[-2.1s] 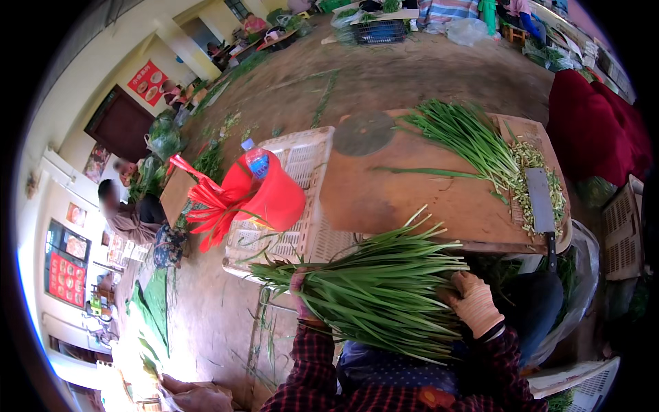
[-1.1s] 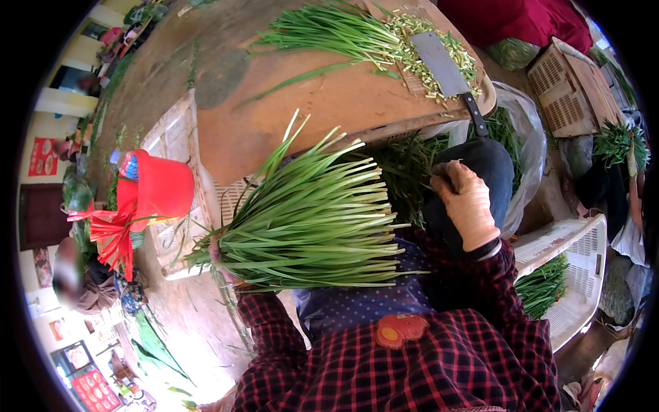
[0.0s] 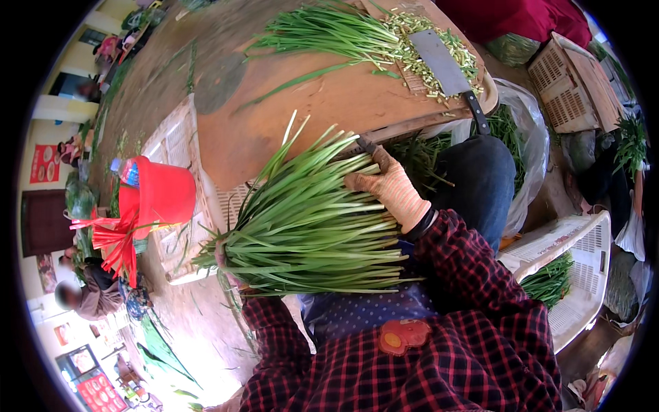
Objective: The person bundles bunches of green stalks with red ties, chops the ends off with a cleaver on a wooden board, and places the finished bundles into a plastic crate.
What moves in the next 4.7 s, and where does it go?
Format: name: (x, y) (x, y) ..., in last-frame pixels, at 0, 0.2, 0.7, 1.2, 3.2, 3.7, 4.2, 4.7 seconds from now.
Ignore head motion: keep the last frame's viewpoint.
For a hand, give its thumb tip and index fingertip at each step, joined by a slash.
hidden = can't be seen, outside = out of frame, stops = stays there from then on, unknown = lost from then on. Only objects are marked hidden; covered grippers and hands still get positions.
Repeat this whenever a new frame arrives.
large bunch of green stalks: (309, 227) (309, 227) (293, 231) (304, 226) hidden hidden (284, 223) (242, 210)
right hand: (347, 181)/(352, 145) (358, 176)/(359, 152) (316, 215)/(321, 199) (371, 130)/(359, 138) (368, 245)/(356, 236) (509, 178)/(503, 164) (345, 203)/(345, 190) (500, 105)/(497, 72)

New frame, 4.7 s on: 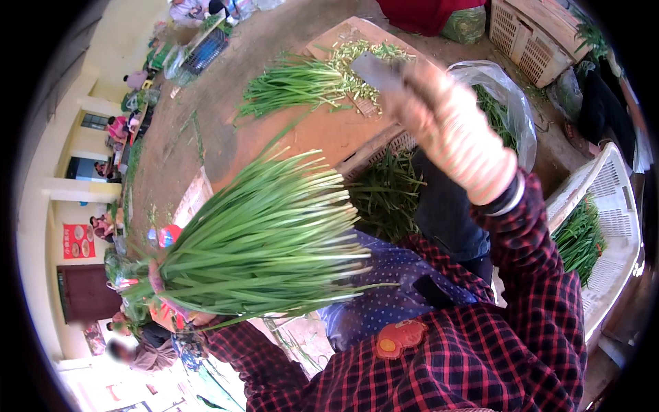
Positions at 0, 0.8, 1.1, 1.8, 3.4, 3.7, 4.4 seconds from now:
large bunch of green stalks: (257, 242) (181, 176) (163, 179) (189, 147) (185, 263) (187, 273) (199, 295)
left hand: (155, 278)/(160, 257) (71, 155)/(83, 131) (74, 155)/(82, 139) (88, 112)/(96, 103) (104, 280)/(112, 277) (114, 301)/(121, 297) (133, 324)/(137, 318)
right hand: (391, 102)/(386, 74) (260, 135)/(265, 72) (364, 212)/(370, 198) (302, 239)/(310, 247) (276, 176)/(272, 181) (350, 189)/(352, 180) (283, 209)/(283, 200)

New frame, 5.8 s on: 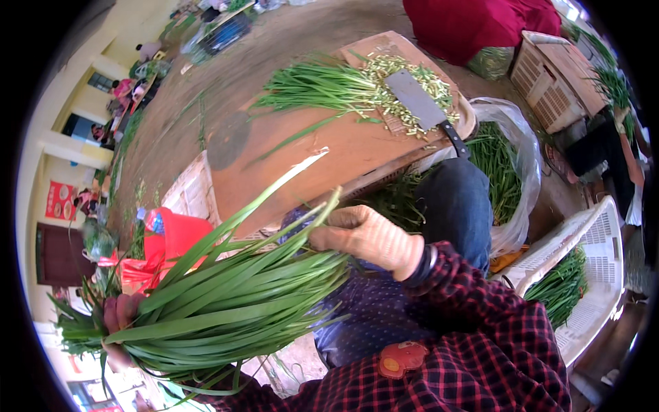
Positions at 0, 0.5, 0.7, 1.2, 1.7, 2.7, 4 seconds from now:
large bunch of green stalks: (221, 309) (234, 311) (269, 317) (204, 193) (279, 164) (331, 280) (347, 282)
left hand: (110, 341)/(116, 311) (108, 357)/(113, 350) (114, 348)/(113, 334) (70, 177)/(88, 169) (175, 154)/(198, 133) (243, 346)/(245, 317) (314, 273)/(340, 263)
right hand: (320, 247)/(314, 240) (384, 197)/(384, 169) (285, 209)/(263, 199) (362, 239)/(358, 251) (391, 170)/(335, 195) (371, 200)/(343, 207) (358, 184)/(355, 171)

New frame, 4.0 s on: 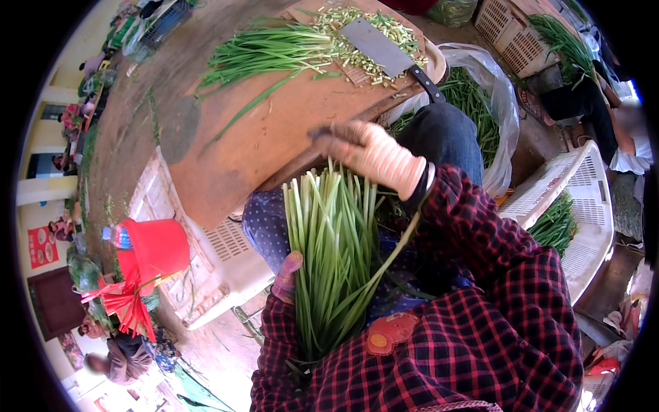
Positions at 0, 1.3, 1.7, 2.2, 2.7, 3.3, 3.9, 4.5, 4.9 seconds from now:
large bunch of green stalks: (332, 257) (327, 262) (331, 268) (336, 252) (321, 265) (319, 268) (308, 265) (315, 251) (336, 245)
left hand: (294, 256)/(319, 237) (293, 279)/(309, 246) (314, 289)/(311, 237) (316, 273)/(315, 239) (300, 274)/(303, 244) (314, 276)/(298, 238) (324, 275)/(300, 225) (340, 266)/(316, 216) (346, 253)/(334, 209)
right hand: (324, 147)/(318, 132) (304, 228)/(331, 214) (299, 225)/(311, 212) (336, 161)/(341, 156) (300, 234)/(301, 230) (298, 224)/(310, 214) (307, 227)/(291, 193) (310, 215)/(303, 160) (327, 186)/(328, 155)

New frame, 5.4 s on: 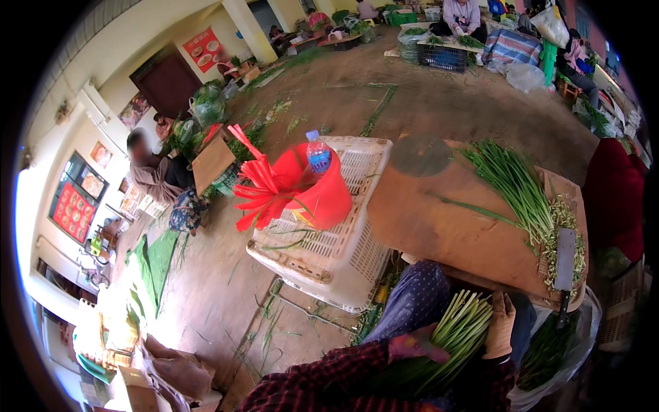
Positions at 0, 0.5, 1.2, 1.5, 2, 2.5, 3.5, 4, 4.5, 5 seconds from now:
large bunch of green stalks: (441, 348) (441, 344) (441, 351) (443, 349) (448, 344) (444, 340) (436, 353) (441, 361) (437, 361) (416, 359)
left hand: (448, 358)/(461, 327) (448, 357)/(460, 331) (449, 364)/(462, 332) (448, 360)/(459, 327) (447, 359)/(455, 315) (446, 355)/(452, 312) (454, 358)/(472, 330) (473, 357)/(486, 337) (449, 346)/(454, 323) (234, 218)/(232, 210)
right hand: (499, 295)/(495, 291) (480, 305)/(491, 294) (512, 297)/(506, 290) (515, 299)/(498, 287) (523, 304)/(506, 286) (515, 316)/(483, 295) (497, 314)/(487, 297) (492, 315)/(490, 287) (491, 312)/(489, 305) (491, 308)/(490, 301)

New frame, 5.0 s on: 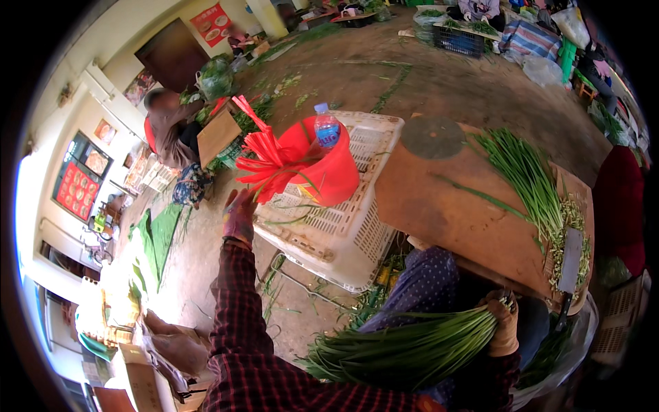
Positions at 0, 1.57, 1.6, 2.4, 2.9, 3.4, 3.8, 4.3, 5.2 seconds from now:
large bunch of green stalks: (417, 348) (445, 340) (445, 340) (476, 225) (454, 215) (451, 215) (460, 209) (457, 184) (453, 186)
red tie strip: hidden (466, 210) (471, 212) (480, 252) stops
left hand: (241, 192)/(239, 183) (465, 264)/(470, 252) (465, 267)/(471, 254) (471, 280)/(496, 213) (462, 258)/(492, 203) (459, 246)/(477, 206) (469, 230)/(472, 195) (466, 205)/(474, 171) (460, 214)/(476, 175)
right hand: (498, 304)/(497, 296) (489, 304)/(492, 298) (490, 305)/(493, 299) (520, 209)/(526, 198) (515, 223)/(515, 224) (522, 232)/(531, 230) (446, 246)/(455, 234) (479, 224)/(486, 222) (528, 198)/(551, 185)

